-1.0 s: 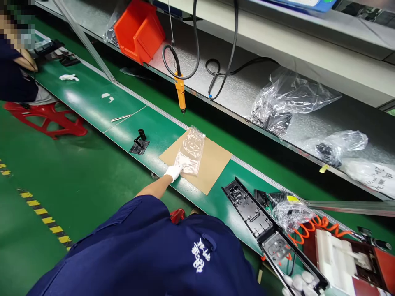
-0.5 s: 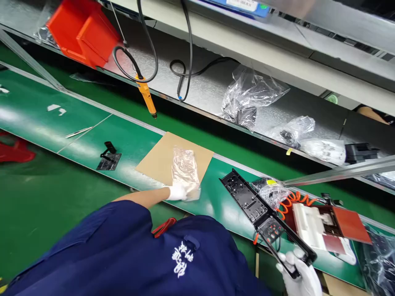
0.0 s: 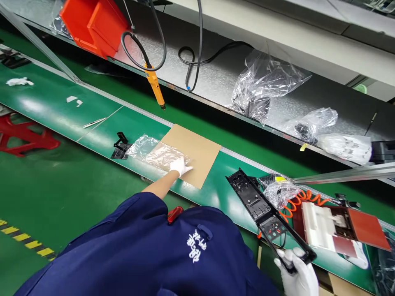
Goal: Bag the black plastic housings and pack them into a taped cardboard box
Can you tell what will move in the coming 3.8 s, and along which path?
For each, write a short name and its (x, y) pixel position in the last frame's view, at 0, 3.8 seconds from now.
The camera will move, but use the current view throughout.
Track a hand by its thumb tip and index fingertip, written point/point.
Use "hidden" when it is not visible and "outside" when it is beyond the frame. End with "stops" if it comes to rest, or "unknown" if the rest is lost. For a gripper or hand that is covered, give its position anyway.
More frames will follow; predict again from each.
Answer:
long black plastic housing: (269, 220) (272, 192)
clear plastic bag: (157, 155) (262, 197)
right hand: (287, 256)/(292, 258) (303, 190)/(296, 174)

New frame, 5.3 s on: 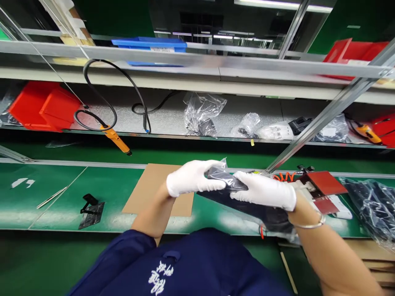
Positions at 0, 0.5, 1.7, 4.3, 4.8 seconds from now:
long black plastic housing: (247, 200) (260, 179) (220, 123) (120, 126) (151, 141)
clear plastic bag: (250, 201) (265, 171) (219, 124) hidden hidden
left hand: (227, 182)/(225, 164) (226, 198)/(223, 194) unknown
right hand: (232, 194)/(236, 188) (229, 184)/(227, 178) (228, 177)/(231, 161) (204, 191)/(217, 184) (233, 184)/(216, 180)

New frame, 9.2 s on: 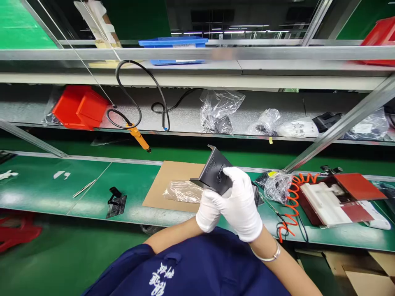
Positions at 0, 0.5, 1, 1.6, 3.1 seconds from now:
long black plastic housing: (222, 177) (224, 179) (228, 193) (217, 183) (232, 201)
left hand: (228, 181)/(230, 169) (231, 186)/(232, 176) (245, 199)/(239, 185) (199, 171)/(197, 162) (176, 173)/(181, 174)
right hand: (208, 188)/(224, 169) (221, 189)/(228, 179) (229, 180)/(231, 164) (261, 201)/(256, 196) (280, 214)/(276, 211)

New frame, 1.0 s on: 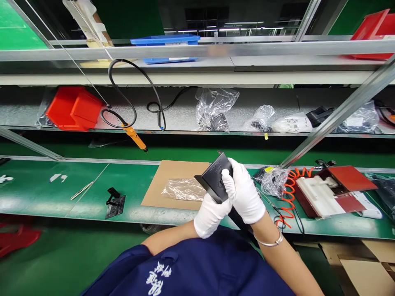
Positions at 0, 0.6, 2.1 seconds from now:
long black plastic housing: (223, 187) (213, 179) (229, 195)
left hand: (239, 192)/(234, 180) (194, 167)/(193, 159) (173, 171)/(178, 171)
right hand: (223, 174)/(226, 159) (257, 195)/(253, 191) (275, 207)/(271, 204)

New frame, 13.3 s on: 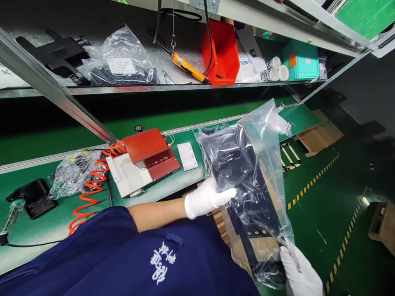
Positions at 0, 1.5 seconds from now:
left hand: (242, 192)/(241, 183) (249, 187)/(250, 184)

